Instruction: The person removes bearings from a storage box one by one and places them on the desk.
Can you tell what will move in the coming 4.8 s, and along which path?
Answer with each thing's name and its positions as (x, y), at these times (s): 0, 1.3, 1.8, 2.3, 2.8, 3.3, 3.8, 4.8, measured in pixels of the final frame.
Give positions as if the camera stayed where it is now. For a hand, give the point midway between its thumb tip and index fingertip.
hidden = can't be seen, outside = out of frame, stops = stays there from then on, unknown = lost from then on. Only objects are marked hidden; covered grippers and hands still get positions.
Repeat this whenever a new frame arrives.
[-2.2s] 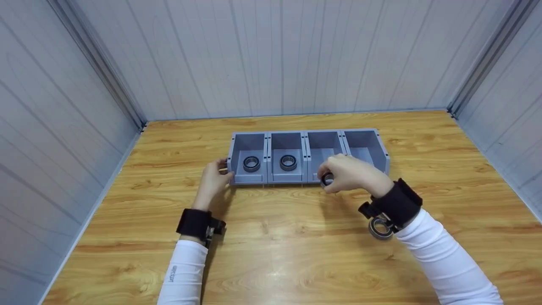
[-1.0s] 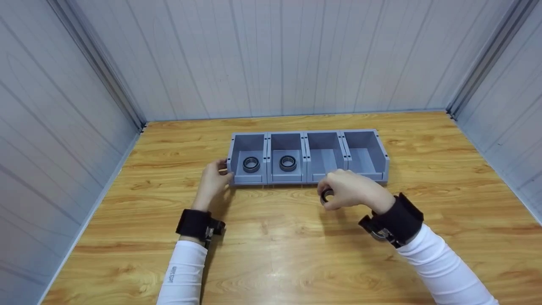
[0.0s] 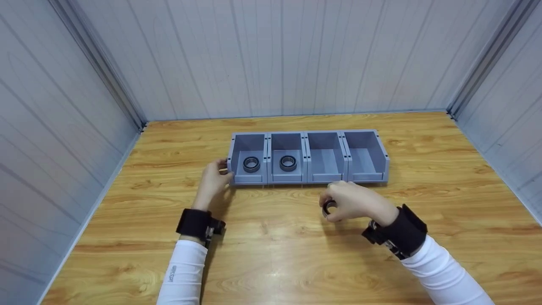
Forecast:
black and silver ring bearing: (331, 208) (331, 221) (332, 224) (333, 225) stops
right hand: (324, 212) (323, 227) (323, 229) (324, 231) stops

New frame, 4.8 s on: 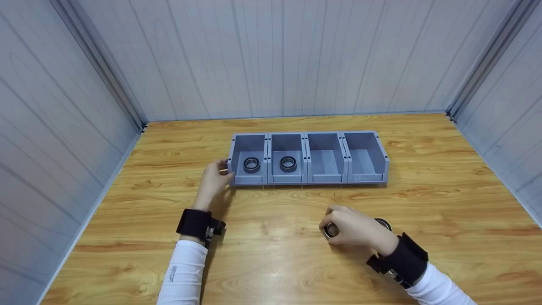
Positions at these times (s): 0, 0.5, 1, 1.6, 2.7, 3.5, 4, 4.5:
right hand: (321, 235) (322, 236) (324, 229) (331, 210) (361, 170) (382, 157) stops

